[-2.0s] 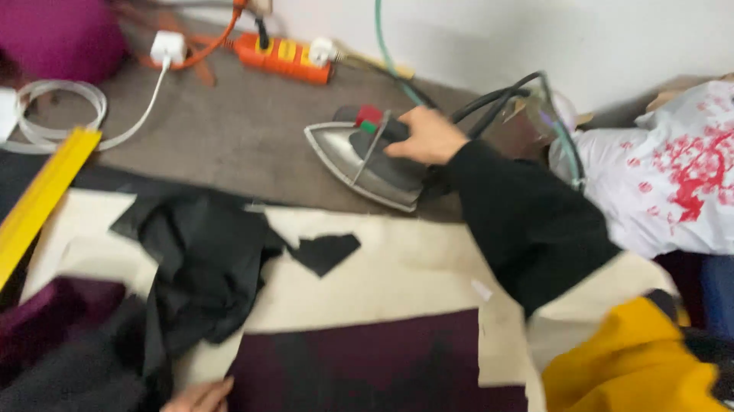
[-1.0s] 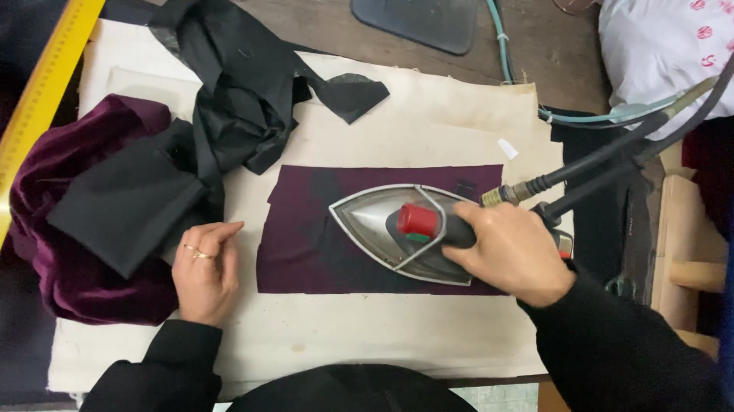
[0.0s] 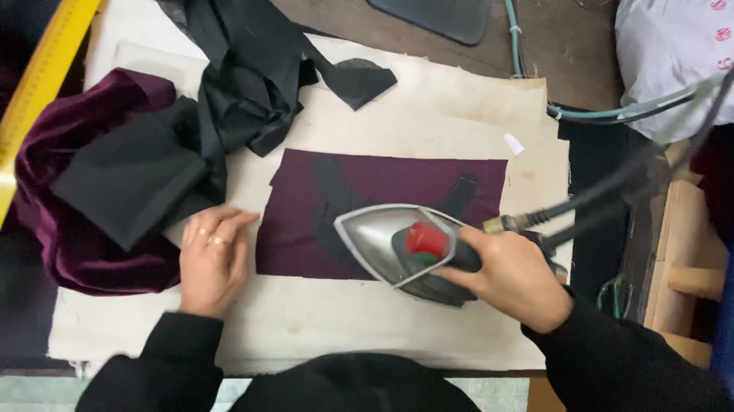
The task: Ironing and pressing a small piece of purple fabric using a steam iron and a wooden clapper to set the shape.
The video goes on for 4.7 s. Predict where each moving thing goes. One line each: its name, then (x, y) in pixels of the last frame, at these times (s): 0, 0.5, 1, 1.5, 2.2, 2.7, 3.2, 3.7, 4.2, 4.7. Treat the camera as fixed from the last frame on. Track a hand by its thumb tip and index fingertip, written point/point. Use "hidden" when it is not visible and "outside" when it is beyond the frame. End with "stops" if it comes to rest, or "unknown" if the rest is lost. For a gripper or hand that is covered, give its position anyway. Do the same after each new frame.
steam iron with red knob: (422, 252) (532, 261) (483, 267) (423, 249) (413, 242) (410, 238) (406, 237) (402, 237) (381, 228) (372, 230)
left hand: (241, 227)/(253, 216) (224, 248)/(236, 238) (252, 240)/(267, 226) (289, 199)/(305, 191) (311, 204)/(329, 190) (326, 215)/(342, 195) (322, 213)/(338, 197) (319, 214)/(337, 197) (318, 212)/(335, 196) (282, 196)/(294, 182)
right hand: (434, 273)/(458, 253) (544, 253)/(558, 300) (496, 252)/(506, 282) (426, 228)/(432, 270) (419, 228)/(425, 250) (414, 226)/(418, 249) (411, 225)/(416, 248) (403, 225)/(410, 251) (382, 221)/(391, 242) (370, 227)/(379, 229)

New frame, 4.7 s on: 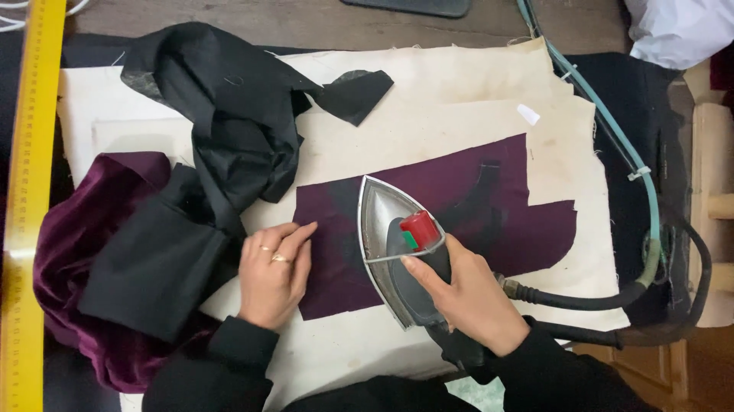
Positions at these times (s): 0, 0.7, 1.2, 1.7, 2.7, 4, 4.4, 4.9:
steam iron with red knob: (408, 259) (386, 248) (362, 236) (367, 240) (454, 250) (466, 239) (466, 239) (478, 223)
left hand: (305, 240)/(313, 225) (290, 246)/(296, 241) (285, 244)/(293, 241) (284, 243)/(292, 240) (283, 239)/(291, 238) stops
right hand: (407, 260)/(413, 252) (377, 247)/(385, 225) (354, 227)/(383, 232) (363, 244)/(394, 247) (459, 266)/(493, 262) (485, 257)/(506, 246) (497, 255)/(497, 236) (511, 235)/(517, 221)

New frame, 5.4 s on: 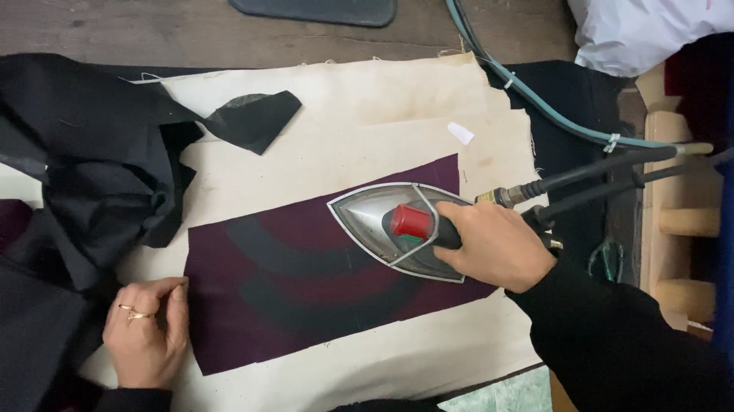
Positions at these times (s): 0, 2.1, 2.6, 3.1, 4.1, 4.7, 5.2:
steam iron with red knob: (419, 231) (419, 220) (419, 220) (419, 220) (432, 212) (432, 222) (428, 223)
large black interfacing cloth: (86, 200) (86, 200) (86, 200) (86, 200) (148, 158) (17, 193) outside
small white tailor's chalk piece: (460, 133) hidden outside outside hidden hidden hidden
right hand: (438, 250)/(448, 236) (461, 122)/(454, 118) outside outside (431, 233)/(439, 195) (417, 257)/(433, 210) (406, 261)/(427, 207)

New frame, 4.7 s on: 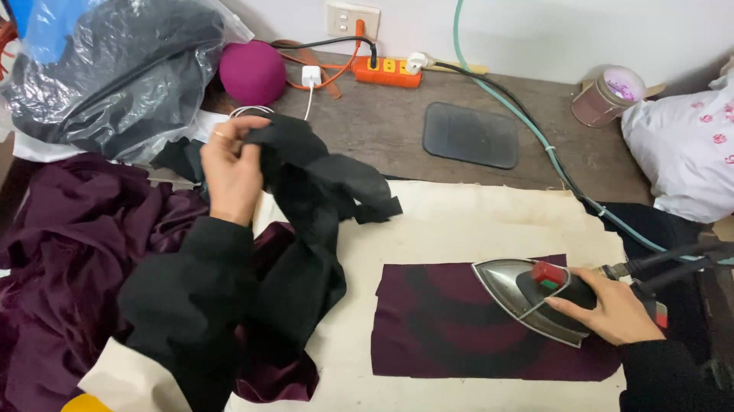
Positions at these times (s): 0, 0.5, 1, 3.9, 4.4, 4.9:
steam iron with red knob: (545, 300) (541, 300) (539, 301) hidden hidden (530, 291)
brown wooden clapper: hidden hidden hidden outside (105, 225) (252, 235)
large black interfacing cloth: (304, 223) (261, 216) (180, 189) (180, 173) stops
left hand: (254, 147)/(266, 125) (147, 172)/(144, 139) (47, 77)/(42, 49) outside unknown

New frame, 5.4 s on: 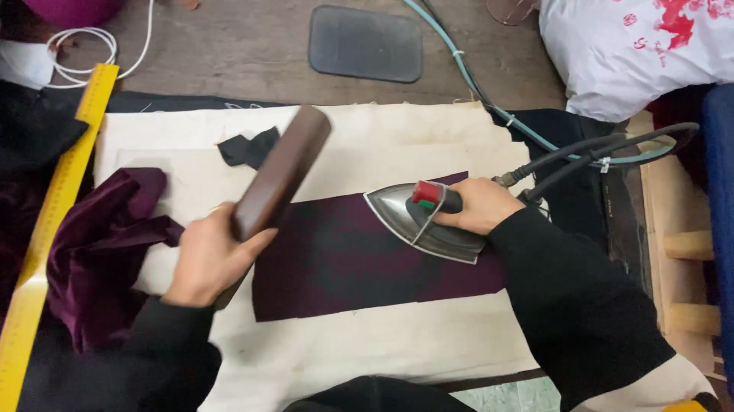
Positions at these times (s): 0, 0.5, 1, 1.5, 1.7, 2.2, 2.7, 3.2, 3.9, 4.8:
brown wooden clapper: (273, 189) (367, 151) (364, 152) (359, 156) stops
left hand: (270, 234)/(241, 220) (357, 171)/(349, 143) (349, 168)/(345, 140) (331, 220)/(332, 194) (348, 267)/(332, 230) (373, 263)/(350, 226) (373, 263)/(351, 226) (374, 263)/(351, 225) (375, 263)/(352, 225) (363, 257)/(339, 214)
right hand: (429, 216)/(444, 211) (432, 220)/(445, 214) (435, 217)/(447, 213) (442, 222)/(447, 216) stops

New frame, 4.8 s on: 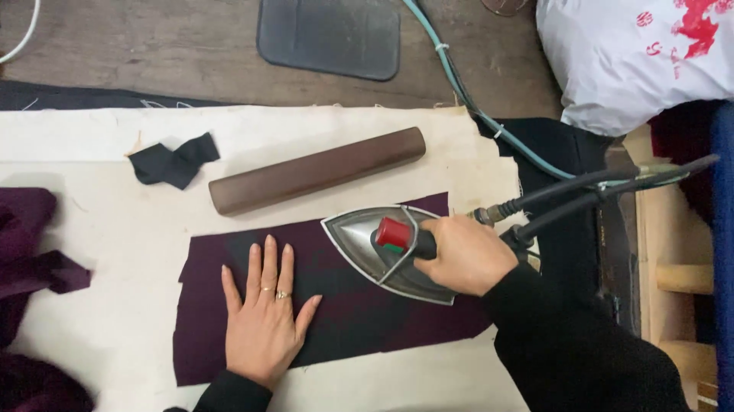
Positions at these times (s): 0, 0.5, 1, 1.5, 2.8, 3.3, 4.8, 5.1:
steam iron with red knob: (399, 252) (400, 249) (399, 254) (375, 289) (364, 304) stops
brown wooden clapper: (318, 171) (318, 171) (318, 171) (318, 171) (318, 171) (318, 171) (368, 218) (377, 198)
left hand: (319, 298)/(288, 246) (320, 296)/(290, 244) (293, 295)/(274, 251) (263, 299)/(257, 260) (244, 299)/(242, 266) (237, 271)/(234, 250) (353, 238)/(365, 203) (365, 207)/(366, 178)
right hand: (419, 260)/(427, 257) (420, 257)/(430, 258) (419, 263)/(425, 260) (393, 306)/(407, 301) (442, 347)/(433, 320) (462, 245)/(442, 216) (434, 258)/(420, 228) (444, 223)/(432, 195)

